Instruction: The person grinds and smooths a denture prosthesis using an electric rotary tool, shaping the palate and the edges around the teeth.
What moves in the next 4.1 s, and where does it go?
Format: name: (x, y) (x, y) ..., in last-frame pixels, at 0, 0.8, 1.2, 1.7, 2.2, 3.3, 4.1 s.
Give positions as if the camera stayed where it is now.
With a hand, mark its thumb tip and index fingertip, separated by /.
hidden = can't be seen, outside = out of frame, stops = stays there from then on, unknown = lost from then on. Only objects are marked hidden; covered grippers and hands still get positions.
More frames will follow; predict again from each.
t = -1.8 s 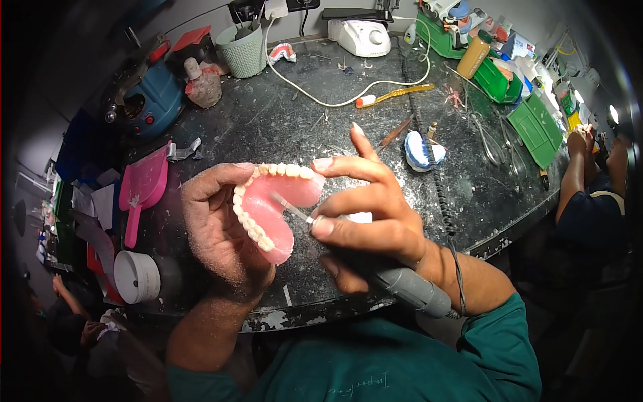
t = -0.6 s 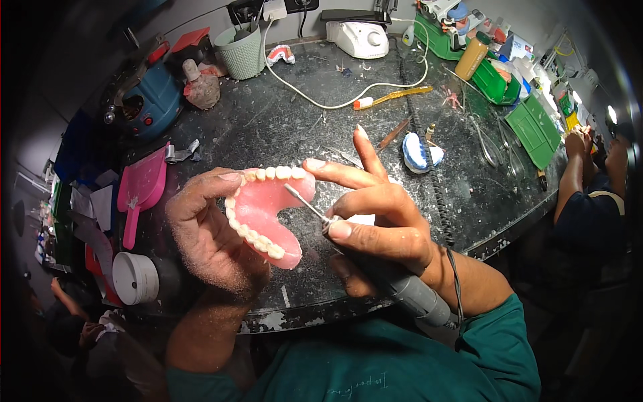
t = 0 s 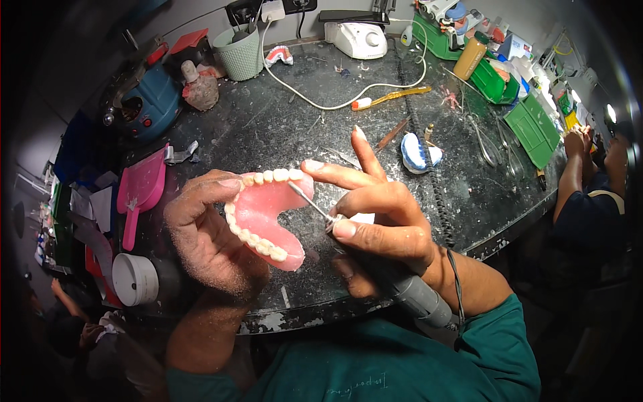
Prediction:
pink denture with white teeth: (260, 213) (261, 216) (262, 216) (261, 218) (266, 219) (272, 222) (272, 223)
left hand: (299, 276)/(220, 176) (290, 269)/(226, 183) (293, 269)/(225, 185) (299, 270)/(224, 185) (303, 269)/(229, 191) (317, 273)/(234, 195) (320, 280)/(236, 197)
right hand: (340, 244)/(338, 232) (326, 253)/(334, 234) (326, 253)/(334, 234) (337, 253)/(344, 233) (322, 255)/(327, 238) (323, 255)/(326, 237) (327, 259)/(331, 236)

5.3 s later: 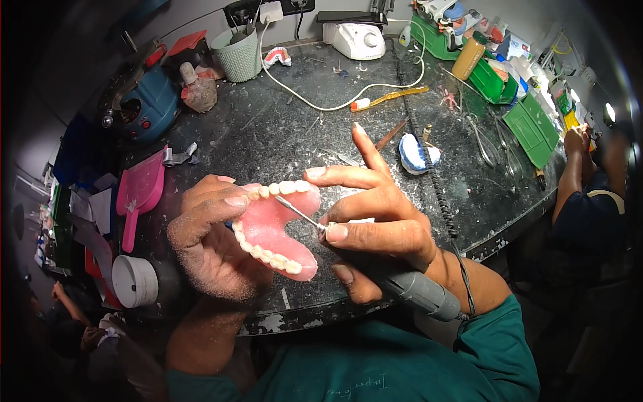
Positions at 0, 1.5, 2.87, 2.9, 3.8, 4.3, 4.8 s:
pink denture with white teeth: (268, 224) (263, 222) (265, 225) (265, 225) (252, 215) stops
gray electric rotary handpiece: (396, 278) (400, 278) (392, 279) (391, 279) (411, 271) (404, 272) (409, 272)
left hand: (314, 275)/(233, 198) (283, 259)/(225, 197) (303, 257)/(227, 203) (304, 257)/(227, 203) (278, 273)/(218, 182) (280, 274)/(210, 188) (271, 270)/(215, 176)
right hand: (331, 260)/(335, 235) (340, 260)/(335, 235) (325, 257)/(327, 239) (325, 257)/(326, 241) (351, 263)/(359, 222) (343, 261)/(346, 224) (347, 266)/(350, 230)

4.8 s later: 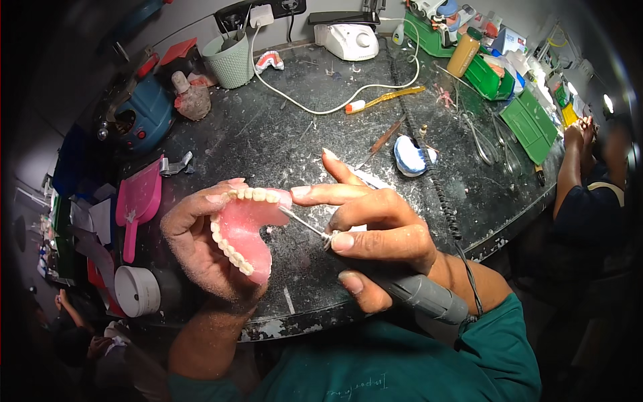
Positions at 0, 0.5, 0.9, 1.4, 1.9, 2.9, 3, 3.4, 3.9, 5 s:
pink denture with white teeth: (244, 228) (248, 233) (252, 235) (252, 238) (257, 239) (254, 237) (256, 238) (255, 234) (246, 237) (246, 236)
gray electric rotary handpiece: (403, 282) (403, 283) (402, 283) (394, 285) (388, 286) (382, 287) (388, 286) (384, 286) stops
left hand: (265, 283)/(207, 189) (281, 287)/(203, 198) (297, 299)/(208, 208) (294, 294)/(210, 211) (288, 275)/(213, 217) (295, 277)/(219, 213) (293, 280)/(217, 211) (290, 279)/(215, 207) (282, 285)/(209, 209) (268, 281)/(207, 205)
right hand: (341, 276)/(341, 243) (338, 273)/(339, 246) (338, 272)/(336, 245) (329, 268)/(323, 252) (320, 272)/(312, 258) (317, 268)/(313, 257) (318, 267)/(315, 257) (319, 266)/(311, 258) (319, 270)/(315, 259) (317, 280)/(307, 263)

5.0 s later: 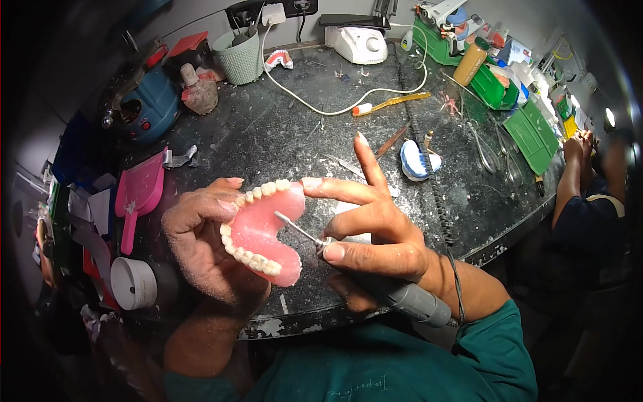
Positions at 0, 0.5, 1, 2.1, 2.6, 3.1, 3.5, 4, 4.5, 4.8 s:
pink denture with white teeth: (256, 229) (261, 226) (258, 229) (270, 231) (268, 239) (273, 237) (270, 239) (274, 238) stops
left hand: (278, 275)/(218, 197) (277, 269)/(223, 197) (275, 269)/(221, 190) (301, 279)/(220, 196) (316, 284)/(227, 208) (322, 287)/(235, 211) (323, 291)/(230, 212) (321, 278)/(233, 211) stops

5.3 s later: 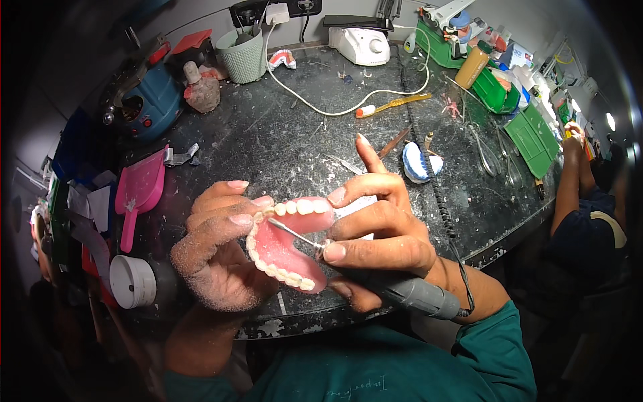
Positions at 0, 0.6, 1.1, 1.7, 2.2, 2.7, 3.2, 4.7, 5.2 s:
left hand: (327, 279)/(244, 215) (323, 278)/(241, 213) (324, 279)/(243, 216) (322, 275)/(240, 214) (322, 274)/(240, 212) (320, 273)/(240, 212) (323, 279)/(241, 211) (313, 269)/(229, 204) (311, 262)/(231, 202)

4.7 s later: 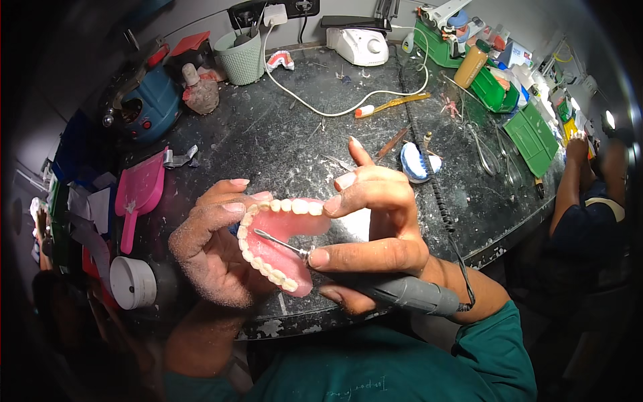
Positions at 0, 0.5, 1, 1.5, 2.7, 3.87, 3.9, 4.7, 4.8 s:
left hand: (311, 270)/(226, 206) (309, 263)/(229, 203) (310, 265)/(238, 202) (311, 271)/(243, 203) (315, 283)/(251, 204) (307, 291)/(233, 191) (306, 294)/(232, 188) (306, 257)/(230, 191) (307, 255)/(232, 190)

